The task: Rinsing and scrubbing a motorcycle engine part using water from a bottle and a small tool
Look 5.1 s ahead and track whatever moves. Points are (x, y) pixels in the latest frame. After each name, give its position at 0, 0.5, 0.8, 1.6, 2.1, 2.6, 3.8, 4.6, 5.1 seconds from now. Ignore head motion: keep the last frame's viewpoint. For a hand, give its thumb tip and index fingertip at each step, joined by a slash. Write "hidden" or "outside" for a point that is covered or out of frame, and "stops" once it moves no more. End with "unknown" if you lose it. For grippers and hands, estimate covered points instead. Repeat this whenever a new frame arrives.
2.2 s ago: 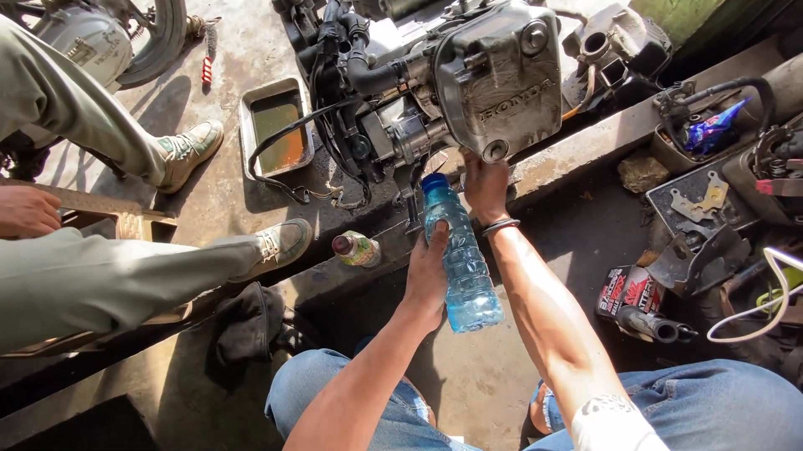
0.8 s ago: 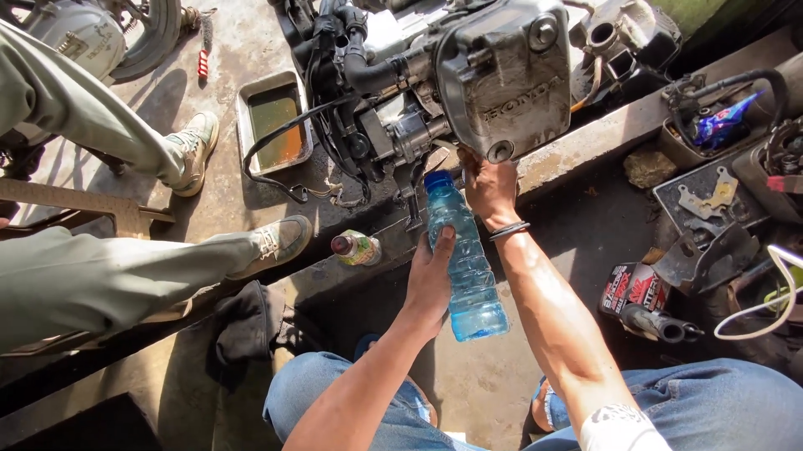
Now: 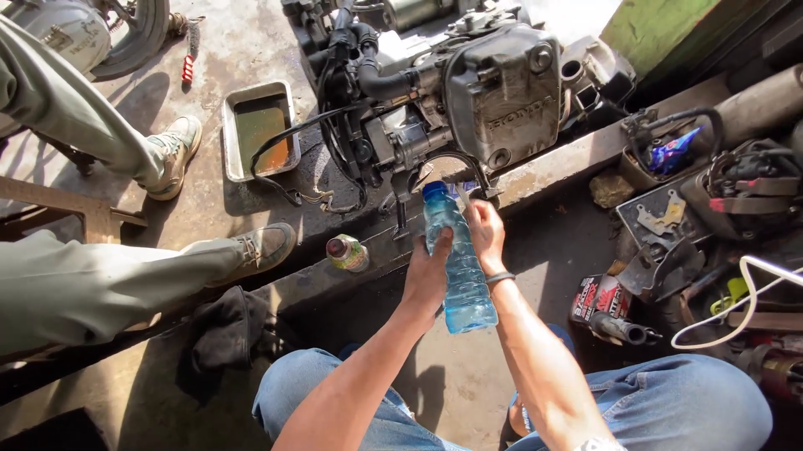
blue plastic water bottle: (458, 259) (447, 271) (458, 262) (456, 262) (456, 258) (465, 253) (474, 248) stops
small gray scrubbing brush: (463, 195) (482, 211) (509, 173) (477, 160) (480, 163) (519, 167) hidden hidden (509, 179)
left hand: (461, 217)/(432, 228) (469, 257)/(426, 243) (478, 253)/(433, 237) (483, 245)/(437, 231) (488, 244)/(445, 233) (491, 242)/(448, 230) (493, 221)/(460, 229) (499, 221)/(455, 222) (493, 209)/(449, 212)
right hand: (472, 205)/(472, 205) (482, 213)/(477, 204) (519, 190)/(512, 184) (496, 170)/(492, 172) (488, 167)/(483, 167) (520, 167)/(526, 182) (514, 169)/(515, 172) (523, 171)/(522, 170) (512, 193)/(511, 182)

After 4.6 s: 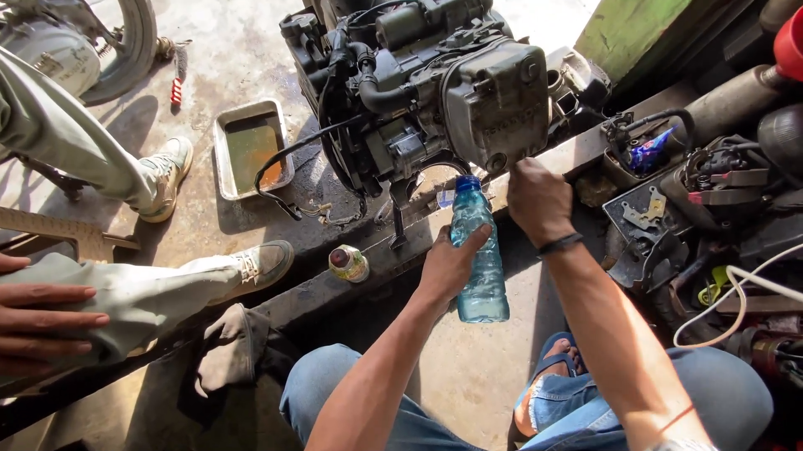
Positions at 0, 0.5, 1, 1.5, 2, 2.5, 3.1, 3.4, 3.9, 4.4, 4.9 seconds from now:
blue plastic water bottle: (477, 252) (473, 248) (465, 257) (470, 258) (459, 256) (463, 261) (464, 254) (458, 260) (464, 263) stops
small gray scrubbing brush: hidden (500, 185) (495, 180) (500, 182) hidden hidden hidden (478, 178) (505, 178) (500, 174) hidden
left hand: (498, 225)/(453, 229) (492, 214)/(447, 219) (484, 232)/(444, 232) (488, 234)/(454, 235) (473, 230)/(451, 234) (485, 239)/(461, 238) (482, 231)/(464, 237) (475, 235)/(456, 243) (477, 238)/(456, 239) (485, 235)/(461, 240) (492, 241)/(463, 243)
right hand: (514, 177)/(513, 176) (505, 198)/(503, 188) (504, 192)/(498, 186) (504, 194)/(497, 190) (467, 178)/(460, 174) (464, 175)/(464, 176) (478, 173)/(476, 173) (472, 191)/(469, 190) (512, 180)/(507, 180) (505, 169)/(510, 176) (518, 162)/(526, 169)

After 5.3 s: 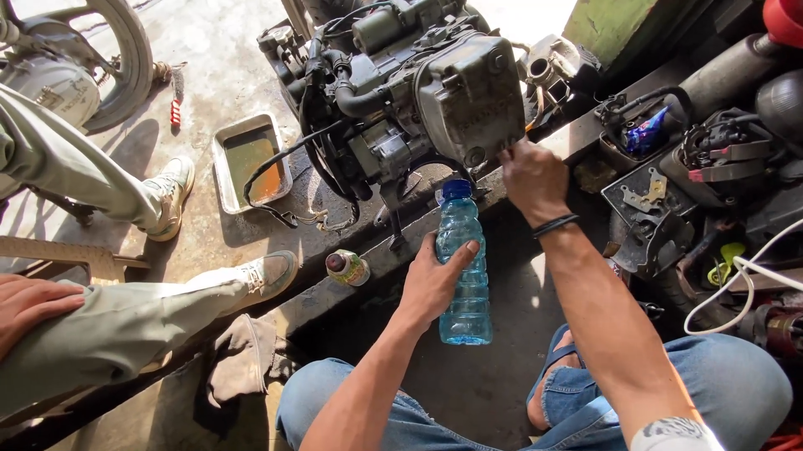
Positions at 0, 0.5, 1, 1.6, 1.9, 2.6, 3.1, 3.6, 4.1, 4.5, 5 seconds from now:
blue plastic water bottle: (462, 264) (463, 265) (460, 257) (463, 262) (458, 262) (462, 268) (461, 266) (445, 274) (465, 261) (457, 253) (467, 236)
small gray scrubbing brush: hidden hidden hidden hidden hidden hidden (491, 177) (475, 177) (469, 176) (493, 147) (486, 148)
left hand: (480, 239)/(455, 245) (481, 240)/(454, 243) (475, 236)/(448, 239) (485, 236)/(455, 236) (481, 235)/(452, 236) (491, 243)/(463, 243) (485, 241)/(459, 244) (467, 248)/(444, 247) (484, 230)/(474, 239) (465, 230)/(464, 224) (477, 205)/(467, 204)
right hand: (504, 157)/(510, 165) (505, 154)/(514, 161) (496, 148)/(512, 158) (491, 148)/(501, 163) (498, 151)/(512, 160) (517, 155)/(526, 158) (502, 179)/(499, 183) (471, 193)/(483, 195) (477, 189)/(474, 190) (493, 167)/(488, 158) (509, 141)/(499, 139)

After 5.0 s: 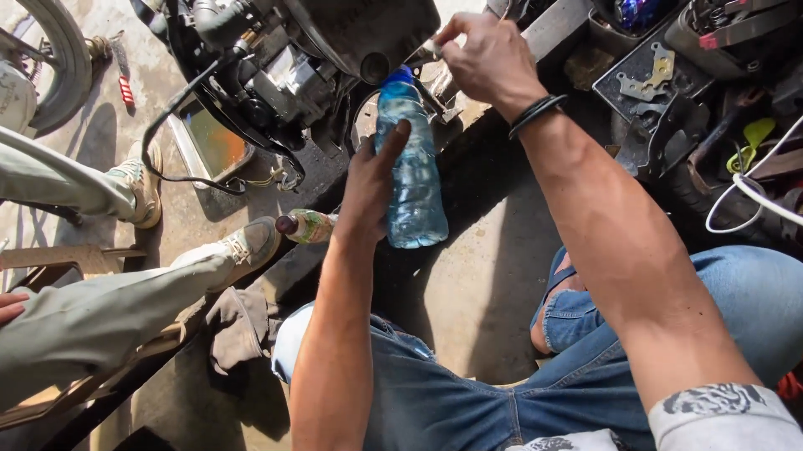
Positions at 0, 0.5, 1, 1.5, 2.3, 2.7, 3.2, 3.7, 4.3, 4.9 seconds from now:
blue plastic water bottle: (409, 163) (407, 149) (396, 149) (398, 163) (377, 203) (380, 205) (344, 209) (284, 211) (267, 206) (273, 206)
small gray scrubbing brush: (430, 49) (413, 10) (394, 22) (402, 31) (411, 65) (384, 76) (367, 48) (355, 66) (347, 66) (359, 56)
left hand: (405, 123)/(408, 124) (410, 109)/(400, 110) (400, 107)/(368, 115) (394, 119)/(369, 119) (367, 175)/(359, 170) (369, 177)/(361, 173) (330, 182)/(325, 164) (295, 174)/(277, 157) (276, 166)/(239, 139) (278, 177)/(249, 151)
right hand: (454, 33)/(445, 34) (431, 14)/(429, 23) (405, 11)/(415, 23) (425, 26)/(417, 33) (413, 83)/(405, 86) (407, 96)/(407, 99) (394, 85)/(393, 78) (373, 97)/(369, 92) (359, 91)/(357, 90) (380, 89)/(379, 88)

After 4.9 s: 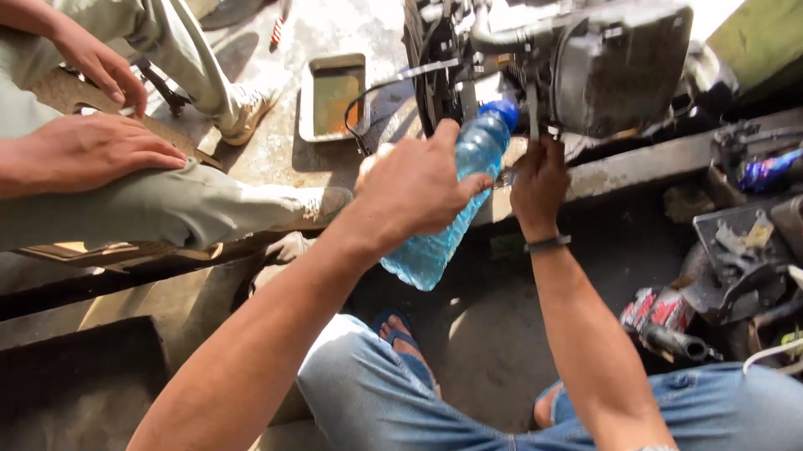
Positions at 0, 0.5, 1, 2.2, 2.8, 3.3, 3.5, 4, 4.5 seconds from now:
blue plastic water bottle: (452, 197) (454, 194) (462, 205) (451, 156) (459, 157) (462, 160) (446, 183) (467, 137) (478, 119)
small gray scrubbing brush: (532, 111) (531, 114) (542, 117) (540, 86) (548, 63) (593, 65) (613, 66) (667, 68) (603, 58)
left hand: (482, 177)/(451, 145) (483, 180)/(453, 147) (495, 190)/(464, 151) (484, 137)/(458, 82) (487, 140)/(461, 81) (495, 153)/(463, 105) (479, 186)/(459, 120) (512, 156)/(462, 88) (513, 138)/(480, 74)
right hand: (535, 144)/(532, 143) (542, 143)/(536, 140) (541, 148)/(536, 142) (530, 125)/(517, 124) (530, 112)/(517, 113) (527, 128)/(515, 135) (519, 176)/(510, 179) (725, 67)/(717, 92) (658, 55)/(654, 98)

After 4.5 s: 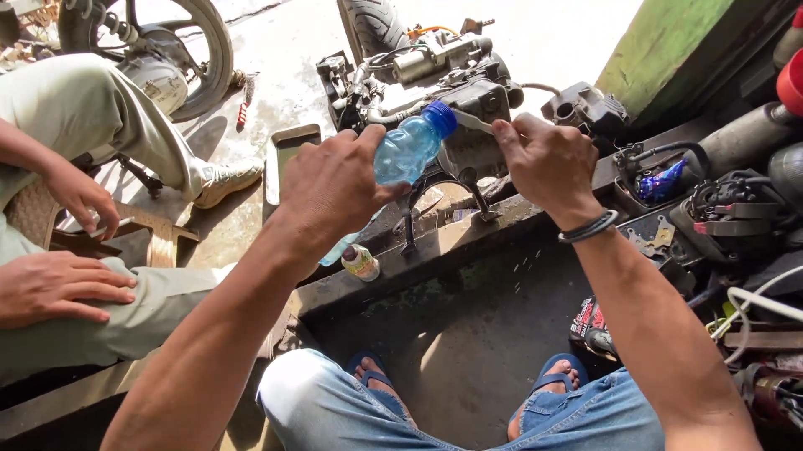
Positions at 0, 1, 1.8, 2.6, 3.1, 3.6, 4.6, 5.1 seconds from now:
blue plastic water bottle: (380, 179) (375, 179) (366, 171) (349, 140) (352, 155) (373, 159) (403, 181) (390, 197)
small gray scrubbing brush: (474, 121) (463, 119) (465, 98) (458, 94) (462, 97) (474, 123) (481, 136) (458, 151)
left hand: (408, 191)/(378, 146) (407, 190)/(369, 137) (400, 186)/(368, 126) (358, 109)/(359, 111) (359, 121)/(364, 114) (409, 179)/(373, 107) (429, 192)/(398, 143) (417, 205)/(383, 161)
right hand: (508, 117)/(521, 145) (479, 110)/(531, 127) (479, 82)/(549, 110) (467, 87)/(536, 105) (468, 89)/(532, 109) (512, 127)/(526, 149) (512, 130)/(534, 154) (494, 133)/(522, 153)

